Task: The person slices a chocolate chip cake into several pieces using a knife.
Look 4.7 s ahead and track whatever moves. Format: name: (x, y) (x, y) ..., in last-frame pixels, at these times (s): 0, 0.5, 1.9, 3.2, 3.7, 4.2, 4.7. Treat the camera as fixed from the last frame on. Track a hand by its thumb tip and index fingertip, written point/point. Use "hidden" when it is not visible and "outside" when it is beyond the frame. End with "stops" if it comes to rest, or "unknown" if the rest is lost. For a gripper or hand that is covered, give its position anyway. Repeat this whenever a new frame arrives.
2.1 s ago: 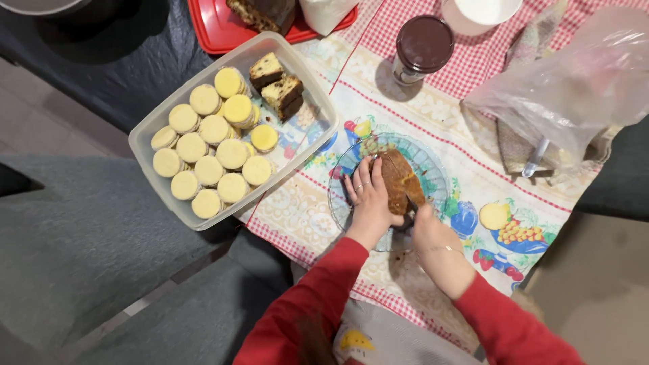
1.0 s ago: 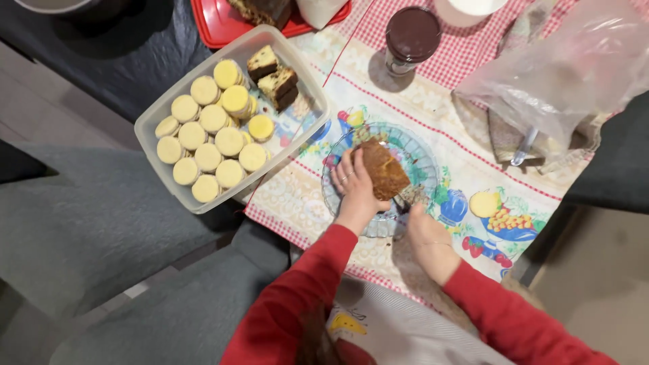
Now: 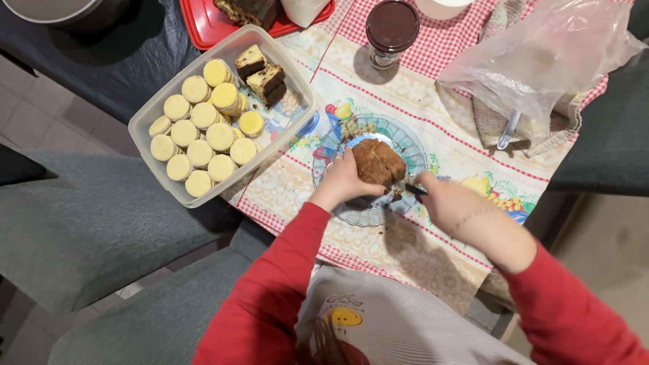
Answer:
black-handled knife: (409, 187) hidden (390, 168) (392, 173) (408, 199) (408, 194) (401, 189)
chocolate chip cake loaf: (377, 163) (364, 140) (378, 143) (337, 160) (352, 150) stops
left hand: (387, 192)/(350, 149) (372, 159)/(352, 133) (378, 160)/(361, 150) (336, 175)/(323, 149) (349, 178)/(351, 150) (377, 210)/(347, 181) (377, 200)/(354, 165)
right hand: (422, 199)/(420, 191) (388, 137)/(390, 136) (401, 186)/(394, 171) (407, 192)/(400, 176) (428, 219)/(420, 203) (429, 214)/(433, 213) (419, 212)/(417, 209)

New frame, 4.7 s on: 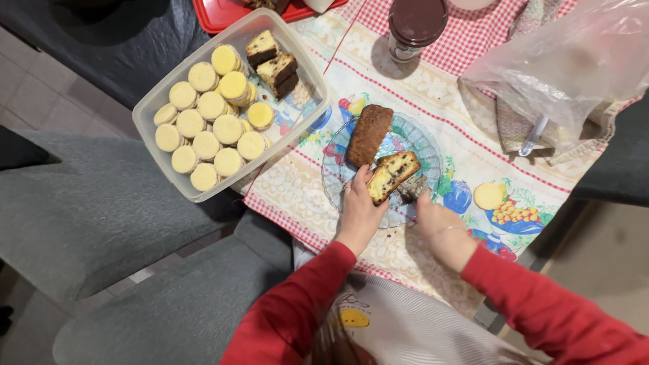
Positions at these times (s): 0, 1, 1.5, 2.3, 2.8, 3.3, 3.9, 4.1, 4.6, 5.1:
black-handled knife: (411, 193) (372, 184) (416, 122) (426, 94) (440, 166) (416, 169) (425, 159) (470, 147) (415, 182) (390, 170)
chocolate chip cake loaf: (369, 135) (369, 135) (369, 135) (363, 148) (381, 167) (383, 171) (382, 170) (365, 157) (374, 163) (375, 163)
half slice of chocolate chip cake: (382, 186) (304, 172) (290, 113) (295, 110) stops
half slice of chocolate chip cake: (404, 165) (394, 180) (363, 149) (276, 99) stops
left hand: (386, 204)/(364, 166) (314, 185)/(294, 162) (297, 126)/(294, 119) (347, 170)/(335, 146) (375, 183)/(366, 164) (379, 188)/(369, 165) (375, 186)/(365, 165) (380, 182)/(349, 156) (385, 191)/(345, 137) (389, 190)/(353, 141)
right hand: (428, 218)/(426, 214) (405, 197)/(411, 164) (372, 170)/(382, 138) (419, 132)/(414, 135) (485, 194)/(460, 168) (445, 182)/(432, 163) (465, 171)/(447, 157) (502, 174)/(493, 153) (427, 205)/(429, 201) (402, 192)/(411, 198)

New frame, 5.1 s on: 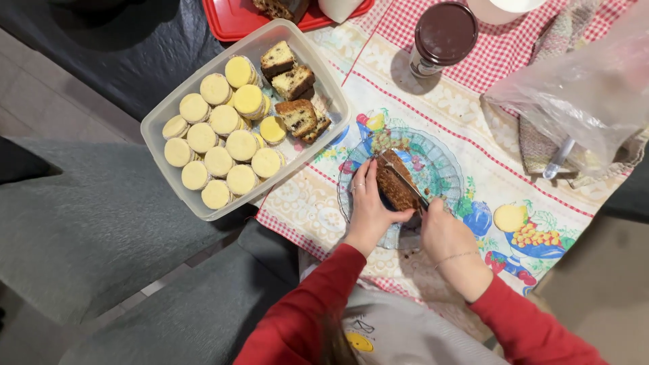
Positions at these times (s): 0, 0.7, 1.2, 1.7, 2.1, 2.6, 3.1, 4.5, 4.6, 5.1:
black-handled knife: (412, 190) (403, 187) (454, 190) (448, 197) (432, 206) (463, 207) hidden (443, 190) (449, 193) (454, 190)
chocolate chip cake loaf: (396, 181) (392, 177) (404, 179) (423, 177) (404, 192) (407, 187) (407, 186) (406, 180) (403, 180) (402, 176)
left hand: (412, 213)/(375, 160) (410, 212)/(371, 157) (413, 206)/(387, 149) (411, 180)/(403, 150) (393, 204)/(404, 157) (395, 194)/(404, 166) (397, 197)/(404, 163) (389, 189)/(397, 160) stops
right hand: (424, 213)/(433, 219) (422, 216)/(424, 213) (455, 225)/(456, 223) (463, 225)/(460, 222) (463, 233)/(457, 204) (479, 224)/(452, 188) (431, 187)/(429, 190) (474, 197)/(480, 199) (467, 197)/(469, 197) (478, 201)/(482, 195)

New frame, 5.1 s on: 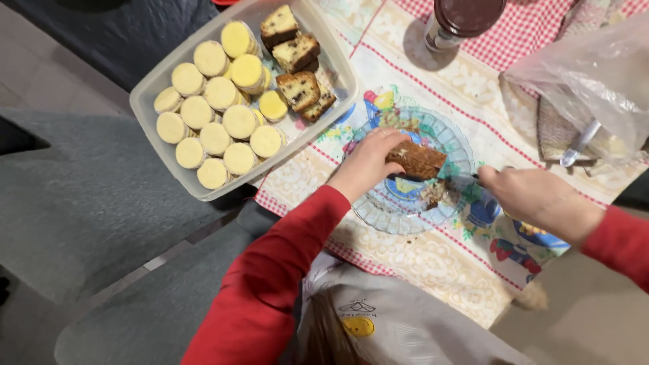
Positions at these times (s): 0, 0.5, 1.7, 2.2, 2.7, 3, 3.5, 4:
black-handled knife: (469, 176) (461, 179) (446, 177) (484, 180) (455, 178) (441, 171) (460, 165) (521, 169)
chocolate chip cake loaf: (415, 160) (414, 162) (417, 169) (405, 165) (404, 169) (405, 171) (403, 175) (404, 186)
left hand: (399, 171)/(408, 141) (400, 174)/(408, 139) (400, 176)/(411, 146) (387, 191)/(401, 139) (385, 192)/(393, 131) (385, 192)/(397, 144) (411, 194)/(398, 165) (420, 199)/(406, 175)
right hand: (494, 189)/(499, 183) (504, 191)/(491, 182) (475, 187)/(465, 179) (506, 193)/(520, 185) (488, 184)/(489, 180) (471, 177)/(476, 173) (482, 168)/(469, 160) (506, 187)/(527, 169)

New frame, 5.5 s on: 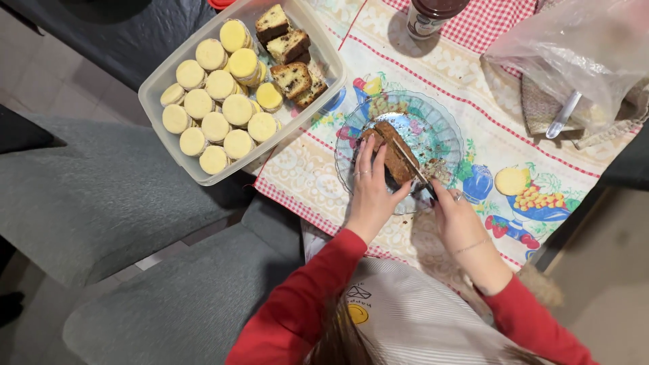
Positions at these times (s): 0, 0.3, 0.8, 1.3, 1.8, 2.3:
black-handled knife: (420, 176) (429, 180) (421, 172) (435, 174) (439, 182) (424, 177)
chocolate chip cake loaf: (393, 153) (395, 148) (398, 143) (408, 161) (405, 162) (396, 159)
left hand: (408, 181)/(385, 146) (410, 176)/(392, 144) (403, 173)/(395, 143) (394, 163)/(417, 147) (392, 168)/(412, 146) (390, 168)/(407, 143)
right hand: (437, 206)/(433, 180) (443, 209)/(440, 192) (438, 189)/(439, 186) (461, 198)/(465, 196) (471, 207)/(465, 199) (450, 188)/(445, 183)

